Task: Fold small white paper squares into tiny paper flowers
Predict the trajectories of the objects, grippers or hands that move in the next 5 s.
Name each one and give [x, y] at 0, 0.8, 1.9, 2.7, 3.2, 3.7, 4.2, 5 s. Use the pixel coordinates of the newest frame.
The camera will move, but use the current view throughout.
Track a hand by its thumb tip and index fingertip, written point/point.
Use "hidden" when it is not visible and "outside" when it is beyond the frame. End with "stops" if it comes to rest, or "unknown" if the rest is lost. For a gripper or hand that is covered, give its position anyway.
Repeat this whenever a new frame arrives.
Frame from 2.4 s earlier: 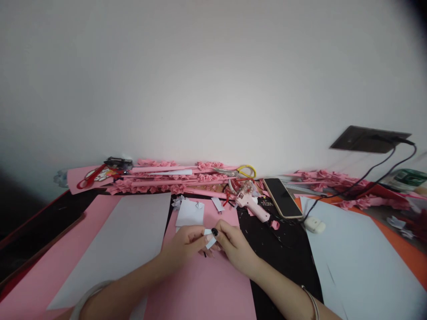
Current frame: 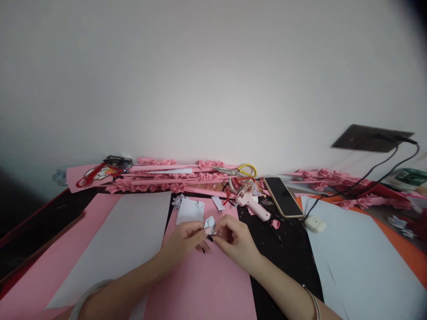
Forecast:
small folded white paper: [210, 226] [212, 227] [212, 229] [212, 229] [211, 230] [212, 229] [208, 235] [207, 234]
left hand: [213, 228]/[210, 241] [211, 228]/[212, 238] [212, 232]/[215, 243] [214, 232]/[214, 242] [213, 231]/[215, 242] [215, 238]/[215, 231] [215, 239]/[212, 240] [214, 233]/[212, 241]
right hand: [213, 236]/[215, 234] [217, 225]/[220, 236] [214, 228]/[223, 237] [215, 230]/[222, 240] [216, 229]/[221, 242] [222, 226]/[220, 234] [216, 232]/[215, 240] [219, 233]/[209, 234]

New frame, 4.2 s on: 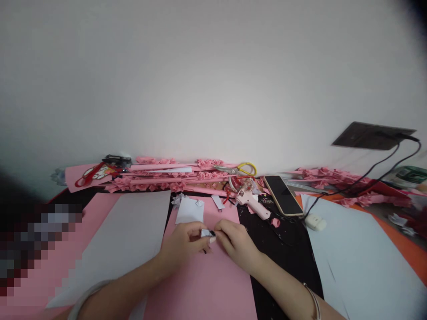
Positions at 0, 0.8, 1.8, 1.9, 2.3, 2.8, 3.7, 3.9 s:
left hand: [214, 238]/[212, 239] [213, 232]/[211, 240] [213, 235]/[213, 239] [213, 234]/[215, 238] [214, 247]/[213, 255] [213, 243]/[208, 254] [212, 229]/[214, 219] [211, 229]/[214, 221]
right hand: [216, 231]/[215, 239] [218, 232]/[208, 233] [218, 231]/[216, 246] [219, 227]/[220, 246] [214, 234]/[216, 237] [212, 236]/[218, 246] [211, 235]/[213, 229] [211, 233]/[213, 231]

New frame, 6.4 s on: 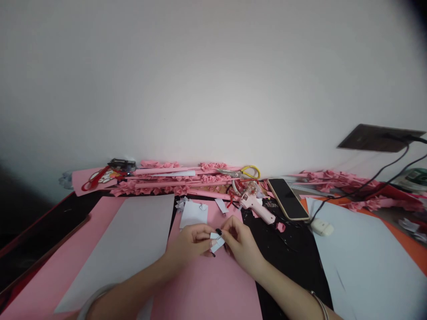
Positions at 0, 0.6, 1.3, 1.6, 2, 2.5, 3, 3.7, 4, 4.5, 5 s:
small folded white paper: [216, 241] [215, 241] [216, 242] [214, 241] [214, 244] [215, 238] [216, 242] [214, 233] stops
left hand: [219, 242]/[219, 238] [220, 239]/[220, 236] [219, 239]/[219, 239] [217, 238]/[219, 235] [217, 241]/[217, 234] [216, 235]/[218, 227] [218, 240]/[219, 245] [215, 231]/[219, 229] [215, 230]/[217, 232] [217, 234]/[217, 234] [216, 236]/[217, 232]
right hand: [220, 229]/[225, 235] [217, 231]/[227, 237] [220, 225]/[226, 233] [215, 237]/[223, 236] [217, 237]/[229, 248] [224, 229]/[227, 241] [223, 232]/[227, 242] [219, 234]/[225, 240] [220, 236]/[226, 246] [218, 239]/[222, 246] [224, 229]/[227, 237]

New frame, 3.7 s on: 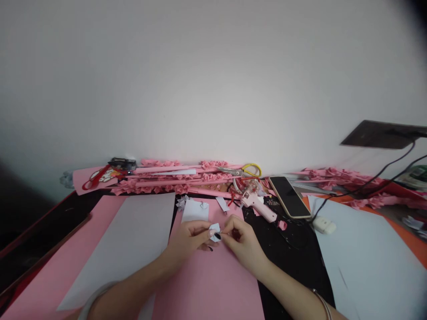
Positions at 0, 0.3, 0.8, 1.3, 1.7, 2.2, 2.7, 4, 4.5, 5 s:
left hand: [216, 229]/[220, 228] [216, 229]/[218, 231] [218, 233]/[218, 232] stops
right hand: [220, 233]/[226, 238] [221, 235]/[227, 244] [219, 238]/[223, 244] [225, 227]/[228, 235] [220, 234]/[225, 244] [220, 233]/[225, 246] [222, 232]/[228, 241] [222, 234]/[216, 232] [220, 237]/[215, 237] [219, 239]/[212, 239]

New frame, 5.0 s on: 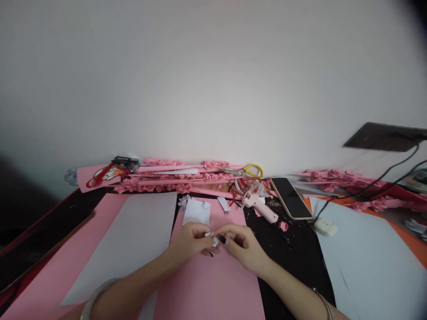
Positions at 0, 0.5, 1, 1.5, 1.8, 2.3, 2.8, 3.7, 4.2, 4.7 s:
small folded white paper: [211, 237] [213, 238] [214, 238] [215, 238] [215, 240] [214, 236] [216, 237] [220, 247] [219, 241] [218, 230]
left hand: [221, 238]/[218, 244] [222, 238]/[218, 246] [222, 237]/[217, 249] [221, 237]/[216, 251] [221, 239]/[216, 255] [222, 240]/[215, 252] [222, 240]/[219, 251] [225, 252]/[220, 259] [221, 240]/[219, 243] [223, 229]/[218, 234]
right hand: [221, 238]/[214, 238] [223, 236]/[215, 241] [225, 234]/[214, 236] [228, 234]/[214, 236] [227, 234]/[213, 240] [226, 235]/[213, 240] [231, 227]/[221, 243] [222, 240]/[229, 254] [225, 234]/[227, 236] [228, 231]/[228, 229]

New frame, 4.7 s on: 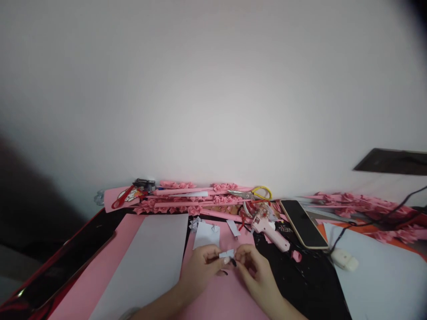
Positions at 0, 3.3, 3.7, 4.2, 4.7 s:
small folded white paper: [227, 256] [216, 257] stops

